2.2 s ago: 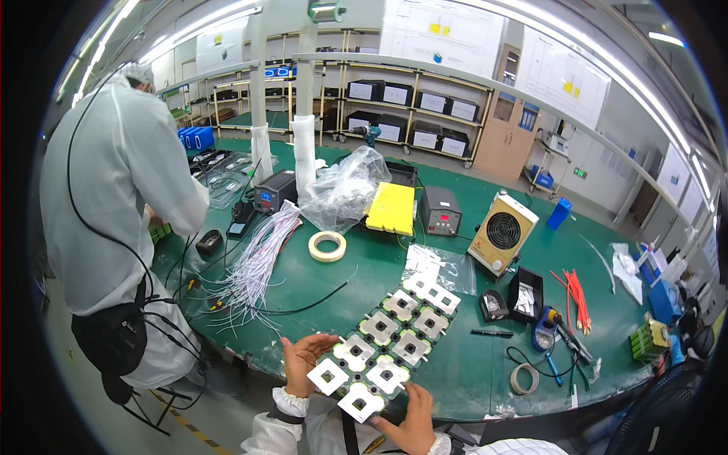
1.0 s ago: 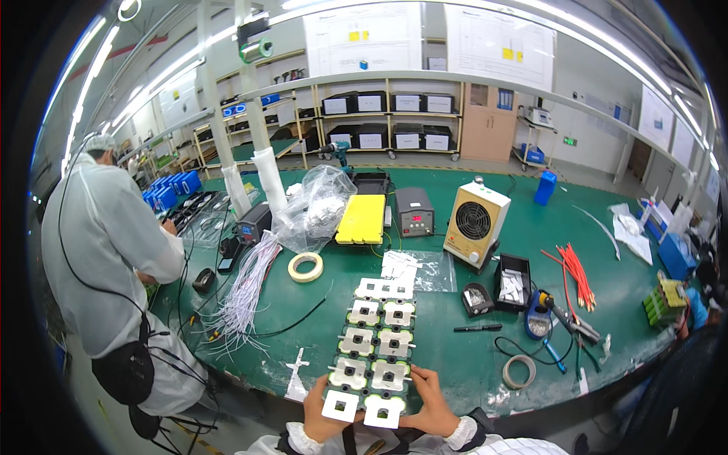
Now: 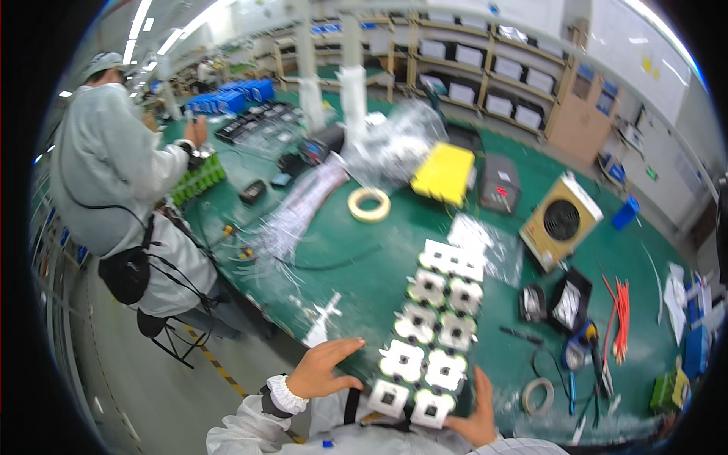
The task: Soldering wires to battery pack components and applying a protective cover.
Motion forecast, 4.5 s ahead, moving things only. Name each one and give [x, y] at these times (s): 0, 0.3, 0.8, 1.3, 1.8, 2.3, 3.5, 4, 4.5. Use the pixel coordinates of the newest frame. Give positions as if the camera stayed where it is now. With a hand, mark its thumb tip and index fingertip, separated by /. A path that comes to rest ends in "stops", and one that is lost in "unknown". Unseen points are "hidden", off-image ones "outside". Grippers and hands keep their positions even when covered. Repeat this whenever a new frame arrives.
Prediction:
solder wire in black sleeve: [336, 266] [329, 265] [326, 266] [203, 304] [346, 384] [353, 368] [376, 283] [362, 293] [407, 289]
soldering iron: [594, 350] [594, 350] [594, 350] [594, 350] [594, 350] [594, 350] [584, 351] [555, 356] [498, 424]
left hand: [362, 379]/[361, 344] [363, 266]/[359, 255] [387, 236]/[385, 239] [249, 330]/[249, 332] outside [385, 425]/[391, 422] [358, 369]/[363, 366] [390, 390]/[405, 383] [436, 387]/[454, 381]
right hand: [440, 416]/[475, 374] [482, 391]/[487, 381] [479, 392]/[484, 386] [516, 392]/[524, 378] outside [432, 430]/[449, 432] [585, 352]/[587, 346] [546, 368]/[562, 355] [501, 431]/[505, 423]

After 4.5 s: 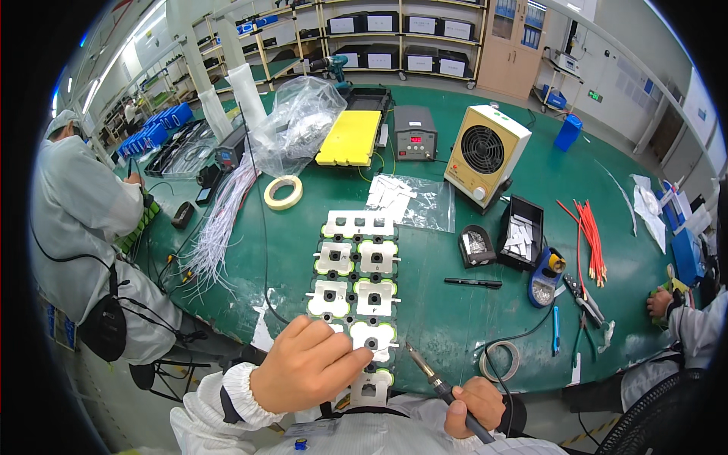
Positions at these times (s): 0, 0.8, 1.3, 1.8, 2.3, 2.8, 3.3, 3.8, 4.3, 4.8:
solder wire in black sleeve: [266, 267] [268, 264] [269, 254] [266, 251] [283, 256] [290, 252] [290, 255] [290, 257] [292, 258] [289, 233]
soldering iron: [446, 394] [607, 339] [509, 373] [507, 347] [460, 391] [447, 394] stops
left hand: [352, 364]/[365, 355] [328, 358]/[337, 353] [314, 348]/[321, 343] [323, 350]/[332, 344] [348, 355]/[358, 353] [351, 355]/[362, 349] [354, 356]/[363, 348] [357, 357]/[365, 349] [363, 357]/[372, 351] [275, 302]/[284, 299]
right hand: [453, 401]/[457, 391] [600, 344]/[615, 327] [487, 383]/[492, 378] [485, 354]/[490, 347] [448, 409]/[456, 393] [436, 406]/[442, 391] stops

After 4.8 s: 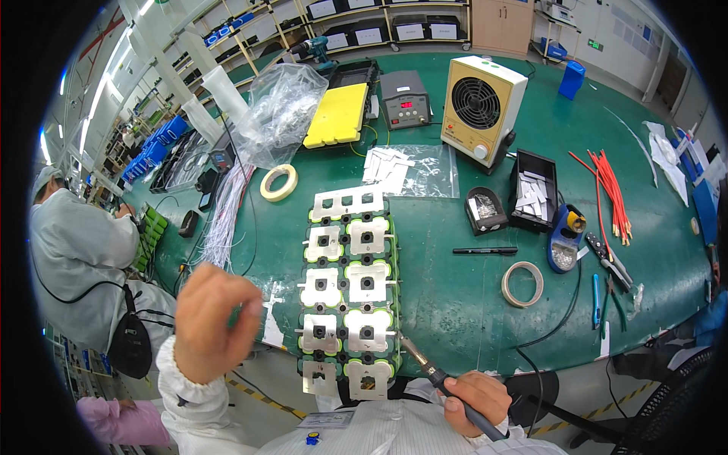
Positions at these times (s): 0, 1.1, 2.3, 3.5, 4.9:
solder wire in black sleeve: [255, 227] [266, 204] [268, 178] [279, 203] [281, 206]
soldering iron: [445, 384] [449, 333] [458, 327] [448, 332] [448, 334]
left hand: [252, 300]/[257, 297] [354, 287]/[357, 278] [340, 263]/[345, 251] [370, 286]/[366, 279] [366, 290]/[367, 282]
right hand: [444, 398]/[449, 380] [464, 350]/[455, 329] [474, 345]/[465, 323] [463, 351]/[454, 331] [461, 352]/[453, 332]

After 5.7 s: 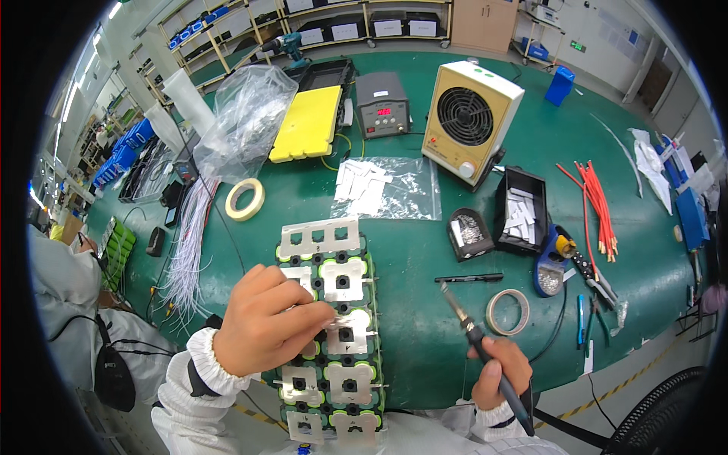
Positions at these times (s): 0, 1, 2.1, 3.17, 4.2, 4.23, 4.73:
solder wire in black sleeve: [233, 245] [238, 250] [215, 219] [236, 221] [238, 219] [237, 216] [212, 216]
soldering iron: [480, 345] [433, 379] [444, 361] [429, 332] [430, 331] [430, 331] [479, 297]
left hand: [319, 322]/[326, 316] [336, 337]/[342, 332] [297, 296]/[310, 287] [340, 290]/[344, 280] [348, 282]/[353, 270] [337, 277]/[341, 266] [227, 256]/[224, 253]
right hand: [487, 365]/[485, 343] [442, 403]/[440, 382] [459, 390]/[458, 364] [436, 350]/[437, 332] [446, 346]/[441, 328] [446, 347]/[441, 328] [476, 316]/[481, 297]

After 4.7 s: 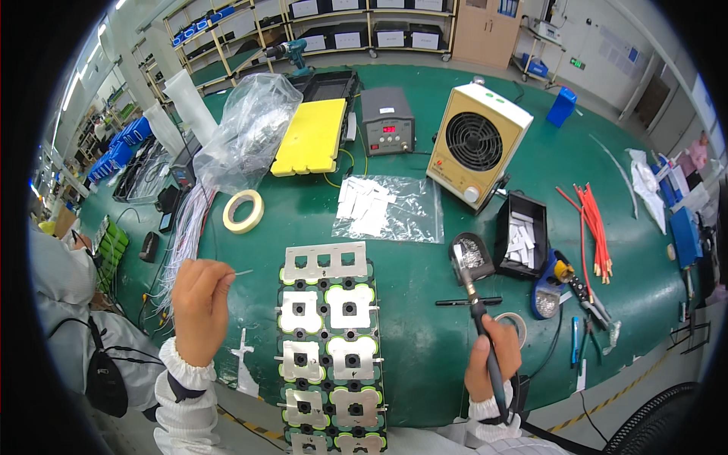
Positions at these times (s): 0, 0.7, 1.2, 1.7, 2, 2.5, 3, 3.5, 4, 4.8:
solder wire in black sleeve: [214, 233] [202, 240] [202, 238] [205, 241] [206, 241] [209, 237] [195, 247] [193, 252] [199, 250] [210, 240]
soldering iron: [481, 322] [461, 289] [385, 292] [381, 301] [382, 301] [379, 302] [375, 305] [365, 306] [380, 301] [380, 302]
left hand: [228, 276]/[226, 273] [277, 257]/[272, 256] [301, 250]/[293, 250] [310, 249]/[301, 249] [314, 249]/[304, 249] [320, 246]/[310, 246] [259, 255]/[256, 247] [254, 261]/[251, 260] [278, 264]/[272, 259] [310, 250]/[302, 250]
right hand: [477, 340]/[483, 322] [464, 297]/[463, 273] [378, 290]/[379, 275] [376, 300]/[372, 283] [377, 303]/[373, 285] [376, 304]/[372, 286] [373, 310]/[369, 291] [368, 317]/[357, 296] [381, 308]/[378, 287] [380, 309]/[374, 289]

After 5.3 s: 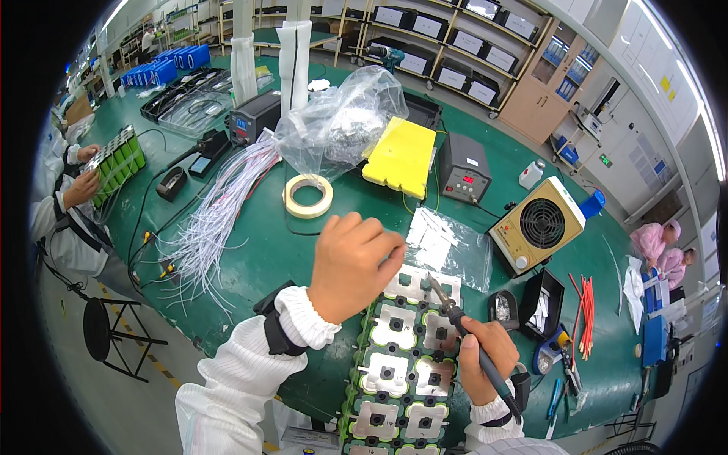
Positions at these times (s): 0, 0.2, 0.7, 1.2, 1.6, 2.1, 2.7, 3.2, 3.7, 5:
solder wire in black sleeve: [284, 216] [273, 217] [279, 223] [274, 224] [280, 222] [287, 220] [279, 223] [232, 266] [248, 266] [257, 271]
soldering iron: [468, 333] [469, 333] [471, 333] [468, 332] [471, 330] [472, 331] [514, 339] [514, 352] [520, 352] [441, 360]
left hand: [397, 255]/[396, 252] [386, 254]/[385, 249] [369, 263]/[371, 259] [380, 271]/[381, 267] unknown
right hand: [466, 338]/[467, 321] [468, 338]/[467, 322] [470, 338]/[469, 322] [467, 338]/[467, 321] [470, 338]/[470, 322] [471, 339]/[472, 322] [513, 341]/[513, 328] [513, 346]/[515, 335] [528, 352]/[526, 331] [439, 359]/[435, 345]

